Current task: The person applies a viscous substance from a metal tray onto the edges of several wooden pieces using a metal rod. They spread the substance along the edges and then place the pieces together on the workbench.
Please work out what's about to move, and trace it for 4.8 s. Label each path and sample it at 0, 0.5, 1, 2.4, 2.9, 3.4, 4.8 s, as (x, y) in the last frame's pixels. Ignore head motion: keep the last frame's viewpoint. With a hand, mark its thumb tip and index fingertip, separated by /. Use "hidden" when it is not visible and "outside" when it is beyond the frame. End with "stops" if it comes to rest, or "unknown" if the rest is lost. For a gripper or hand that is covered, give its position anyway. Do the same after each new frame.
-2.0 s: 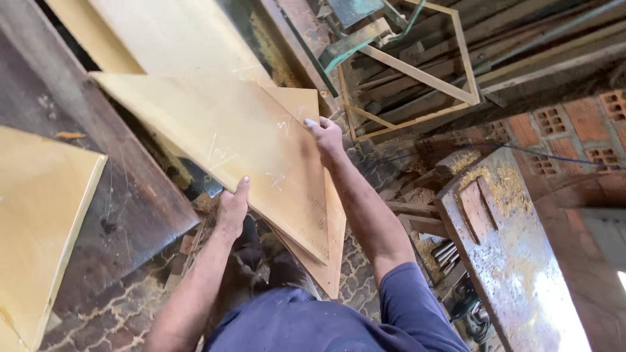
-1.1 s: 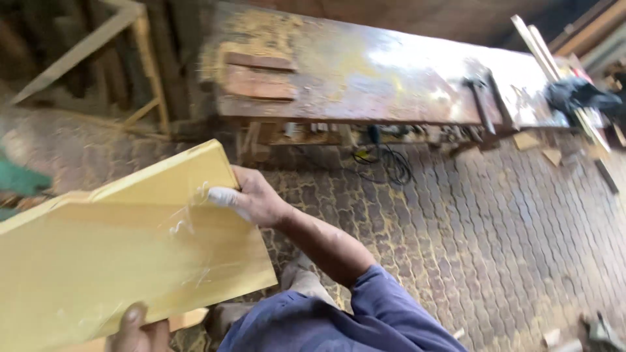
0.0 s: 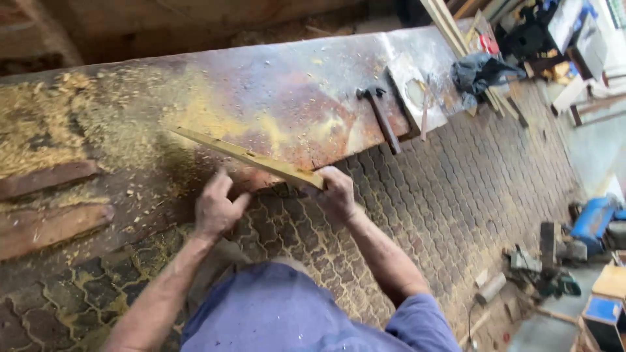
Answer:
large wooden panel: (245, 158) (257, 119) (280, 136) (197, 159) (126, 174) (184, 144) (87, 179)
small triangular wooden piece: (301, 176) (361, 55) (402, 31) (289, 33) (327, 103) (288, 128) (288, 128)
rectangular glue tray: (416, 95) (416, 95) (416, 95) (416, 95) (416, 95) (416, 95) (354, 105)
long applicator rod: (425, 110) (425, 110) (425, 110) (425, 110) (425, 110) (425, 110) (351, 119)
left hand: (249, 193)/(237, 184) (281, 142)/(283, 139) (326, 150)/(319, 147) (157, 175)/(162, 179) (32, 193)/(41, 168) (178, 173)/(173, 159) (380, 152)/(377, 151)
right hand: (307, 181)/(314, 174) (330, 141)/(332, 122) (374, 133)/(377, 119) (366, 120)/(367, 114) (330, 140)/(330, 138) (391, 126)/(397, 127) (375, 174)/(366, 171)

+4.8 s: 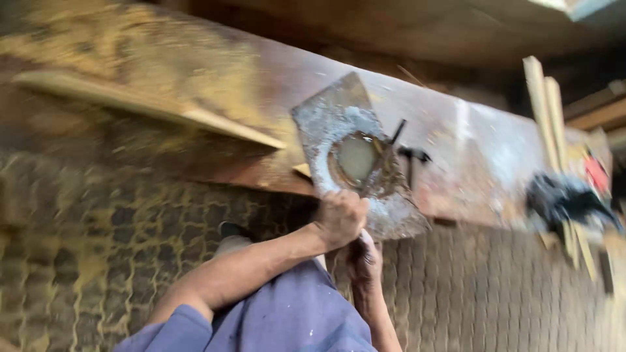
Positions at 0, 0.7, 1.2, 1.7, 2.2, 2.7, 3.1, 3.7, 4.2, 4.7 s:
rectangular glue tray: (356, 158) (235, 108) (202, 74) (210, 62) (231, 58) (235, 55) (232, 57) (214, 63) (206, 64) (224, 75)
long applicator rod: (377, 171) (224, 182) (191, 168) (182, 204) (125, 197) (134, 188) (131, 182) (181, 150) (231, 191) (168, 198)
left hand: (361, 215)/(359, 212) (150, 232)/(156, 239) (132, 175)/(124, 193) (141, 205)/(151, 217) (98, 203)/(105, 215) (112, 195)/(116, 212) (117, 191)/(122, 206) (131, 151)/(129, 169) (179, 188)/(168, 210) (136, 205)/(147, 213)
right hand: (361, 234)/(354, 226) (276, 186)/(275, 171) (261, 137)/(258, 128) (266, 108)/(260, 104) (281, 104)/(274, 98) (285, 102)/(278, 94) (284, 104)/(276, 99) (280, 113)/(273, 118) (271, 112)/(264, 108) (287, 117)/(278, 122)

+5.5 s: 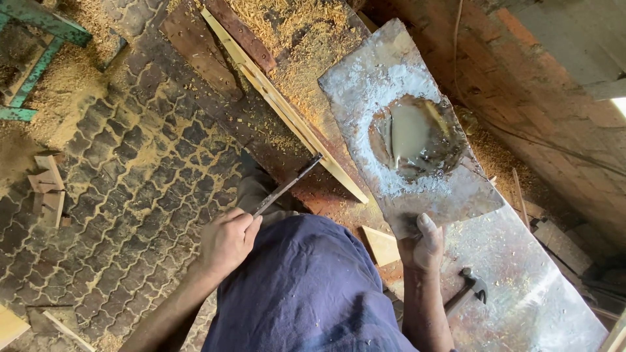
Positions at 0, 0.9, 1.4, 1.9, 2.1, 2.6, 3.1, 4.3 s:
rectangular glue tray: (408, 131) (412, 135) (408, 134) (410, 138) (410, 137) (407, 137) (409, 135) (395, 126)
long applicator rod: (274, 198) (259, 169) (270, 189) (235, 139) (260, 173) (240, 139) (214, 115) (333, 216)
left hand: (262, 219)/(251, 227) (251, 197)/(243, 210) (261, 214)/(248, 227) (231, 171)/(228, 183) (248, 200)/(240, 213) (231, 169)/(225, 178) (210, 146)/(203, 159) (317, 233)/(303, 247)
right hand: (422, 219)/(415, 212) (424, 220)/(413, 214) (423, 218)/(413, 213) (426, 218)/(413, 214) (426, 218)/(414, 214) (424, 217)/(412, 210) (424, 217)/(411, 211) (397, 222)/(387, 206)

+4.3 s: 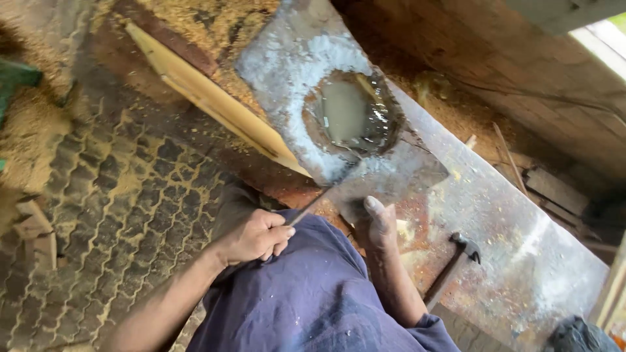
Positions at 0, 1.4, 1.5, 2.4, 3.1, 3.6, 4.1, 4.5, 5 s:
small triangular wooden piece: (403, 231) (403, 231) (403, 231) (403, 231) (403, 231) (403, 231) (403, 231) (403, 231) (379, 241)
rectangular glue tray: (340, 110) (370, 122) (371, 120) (371, 130) (371, 130) (371, 130) (410, 151) (435, 176) (435, 176)
long applicator rod: (305, 211) (229, 185) (233, 186) (164, 122) (266, 222) (344, 204) (361, 187) (361, 187) (359, 194)
left hand: (292, 231)/(280, 247) (227, 216)/(219, 229) (230, 218)/(220, 234) (165, 167)/(162, 182) (243, 235)/(233, 233) (344, 212)/(340, 220) (355, 208)/(343, 213) (355, 202)/(345, 202) (349, 208)/(342, 217)
right hand: (370, 204)/(360, 190) (384, 173)/(378, 172) (384, 172)/(377, 172) (352, 215)/(357, 213) (326, 237)/(337, 231) (377, 195)/(410, 187) (407, 198)/(418, 196) (429, 241)/(425, 246) (393, 227)/(398, 239)

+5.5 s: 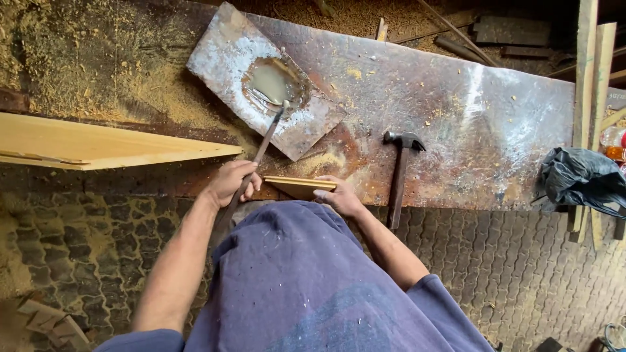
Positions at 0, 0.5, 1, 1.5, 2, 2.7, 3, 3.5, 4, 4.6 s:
small triangular wooden piece: (301, 185) (321, 135) (318, 124) (318, 122) (339, 127) (326, 110) (309, 108) (307, 103) (312, 110) (302, 100)
long applicator rod: (258, 158) (262, 166) (271, 171) (273, 168) (247, 137) (276, 165) (277, 167) (285, 174) (253, 140) (265, 175)
left hand: (254, 164)/(259, 172) (252, 197)/(252, 212) (264, 198)/(259, 216) (258, 194)/(249, 209) (246, 153)/(243, 163) (264, 186)/(264, 200) (268, 192)/(265, 209) (273, 195)/(259, 210) (248, 163)/(245, 177) (262, 188)/(261, 206)
right hand: (316, 192)/(315, 182) (332, 154)/(334, 137) (327, 145)/(331, 127) (325, 142)/(329, 126) (350, 141)/(348, 129) (327, 133)/(332, 115) (315, 132)/(317, 113) (318, 129)/(320, 111) (320, 136)/(323, 115) (313, 132)/(317, 111)

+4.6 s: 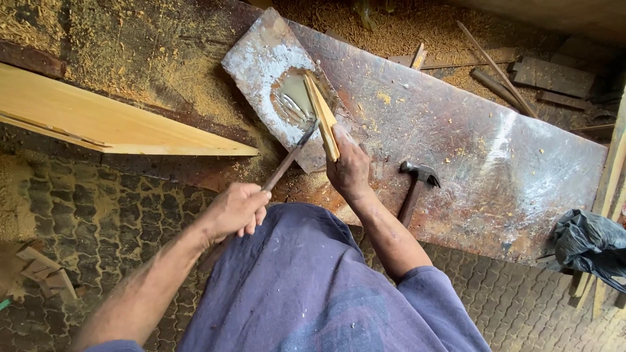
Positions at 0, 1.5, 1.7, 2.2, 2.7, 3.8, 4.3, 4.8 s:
small triangular wooden piece: (322, 115) (320, 104) (319, 101) (320, 103) (320, 104) (328, 114) stops
long applicator rod: (272, 182) (248, 173) (242, 148) (249, 150) (246, 206) (266, 181) (260, 154) (274, 194)
left hand: (267, 194)/(263, 212) (262, 171)/(250, 188) (257, 144)/(251, 164) (262, 142)/(259, 159) (256, 204)/(248, 222) (278, 176)/(265, 193) (271, 147)/(262, 164) (281, 195)/(272, 211)
right hand: (329, 146)/(336, 126) (330, 134)/(327, 119) (330, 133)/(326, 118) (333, 132)/(325, 116) (330, 134)/(322, 116) (339, 141)/(335, 126) (344, 142)/(335, 129) (347, 141)/(338, 129)

